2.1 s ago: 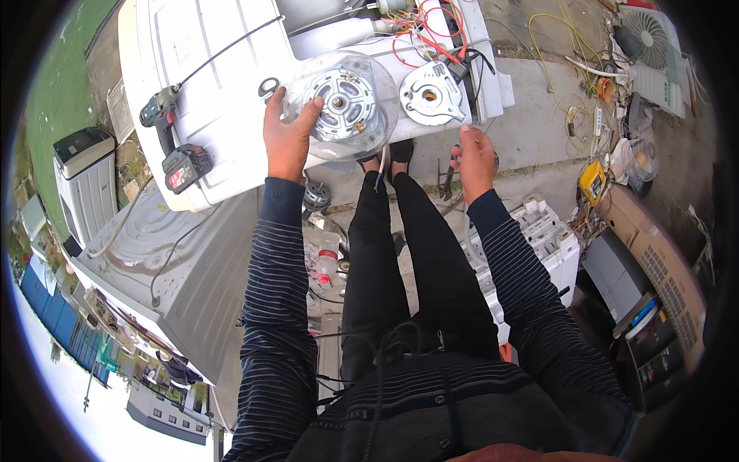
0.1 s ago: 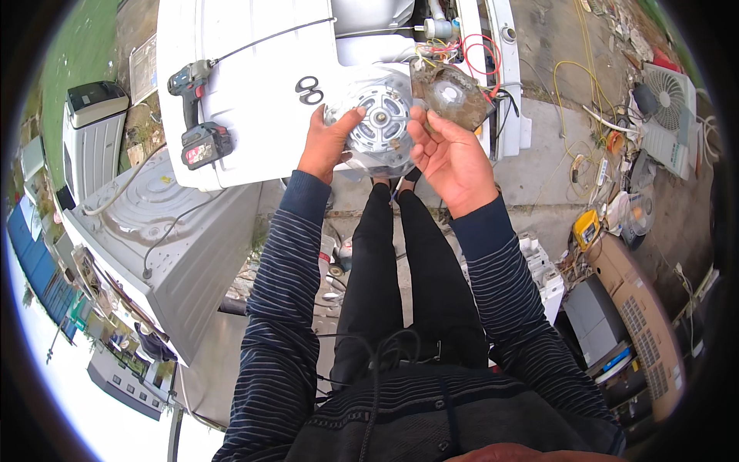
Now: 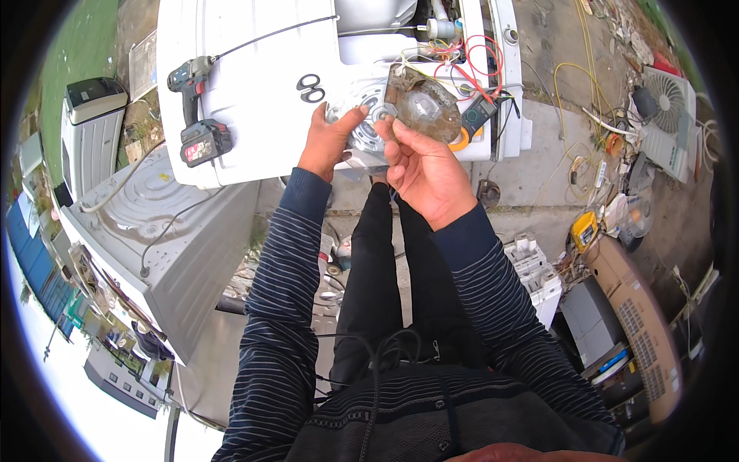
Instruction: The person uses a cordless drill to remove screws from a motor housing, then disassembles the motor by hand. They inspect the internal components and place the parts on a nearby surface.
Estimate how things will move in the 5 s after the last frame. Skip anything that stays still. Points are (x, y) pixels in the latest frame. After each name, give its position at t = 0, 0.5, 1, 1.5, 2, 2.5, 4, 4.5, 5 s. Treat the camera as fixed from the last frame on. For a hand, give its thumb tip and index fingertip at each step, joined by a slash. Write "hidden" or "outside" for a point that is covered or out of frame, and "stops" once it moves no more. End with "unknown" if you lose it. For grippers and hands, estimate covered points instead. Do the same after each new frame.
silver motor with clear plastic shroud: (367, 118) (372, 119) (378, 114) (383, 112) (383, 114) (386, 112) (382, 111) stops
rusty round metal cover plate: (424, 106) (379, 117) (378, 115) (381, 114) (380, 114) (382, 110) (441, 75) (447, 65) (432, 57)
left hand: (359, 110)/(335, 109) (349, 110)/(333, 107) (334, 106)/(331, 101) (369, 114)/(327, 88) (372, 114)/(325, 96) (376, 111)/(330, 102) (362, 110)/(333, 99) (357, 118)/(337, 108) (368, 131)/(341, 131)
right hand: (401, 123)/(389, 121) (347, 146)/(343, 154) (345, 140)/(338, 153) (347, 139)/(340, 155) (416, 143)/(407, 158) (462, 116)/(460, 118) (453, 89)/(443, 100) (463, 77)/(449, 85) (451, 67)/(439, 77)

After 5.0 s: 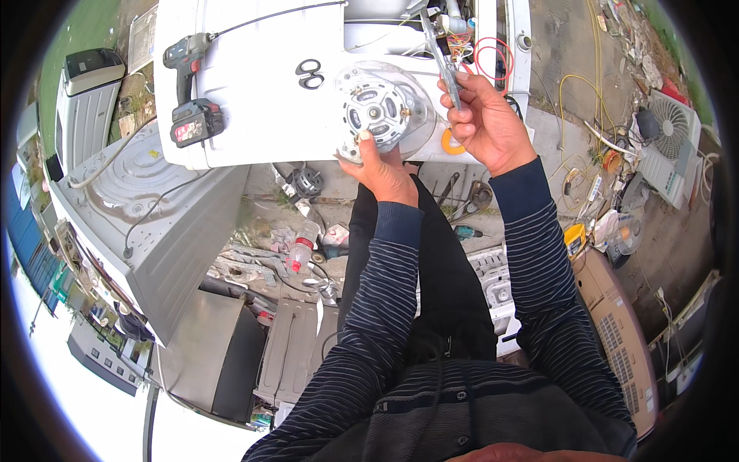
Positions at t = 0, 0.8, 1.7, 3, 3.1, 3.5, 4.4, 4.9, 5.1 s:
silver motor with clear plastic shroud: (379, 112) (390, 110) (419, 103) (359, 96) (365, 94) (369, 91) (366, 94) (369, 90) (374, 87)
rusty round metal cover plate: (443, 60) (400, 102) (430, 97) (346, 89) (359, 87) (380, 74) (374, 80) (371, 79) (369, 76)
left hand: (367, 131)/(338, 126) (385, 135)/(319, 123) (377, 50)/(360, 51) (306, 101)/(297, 92) (323, 97)/(310, 86) (328, 92)/(322, 85) (323, 87)/(319, 89) (314, 85)/(311, 83) (340, 88)/(307, 67)
right hand: (462, 74)/(449, 83) (431, 110)/(429, 128) (449, 112)/(453, 127) (351, 93)/(368, 109) (373, 90)/(394, 98) (397, 77)/(408, 81) (389, 83)/(406, 73) (386, 87)/(414, 78) (386, 84)/(415, 77)

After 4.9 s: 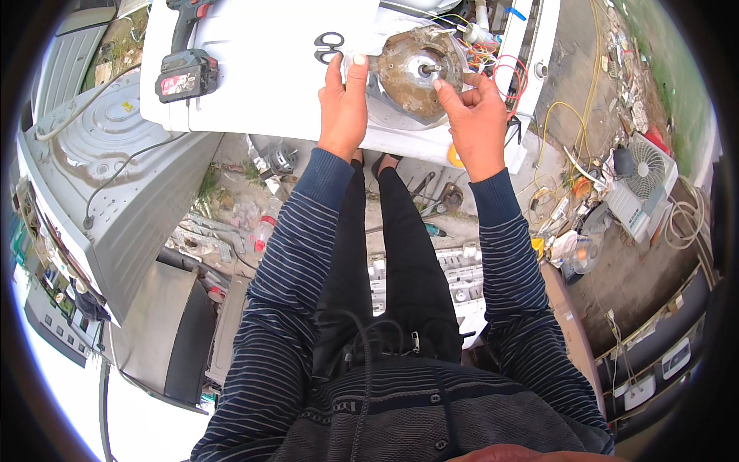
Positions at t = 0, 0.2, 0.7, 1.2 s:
left hand: (364, 61)/(346, 57) (393, 73)/(356, 39) (397, 73)/(379, 41) (399, 72)/(380, 39)

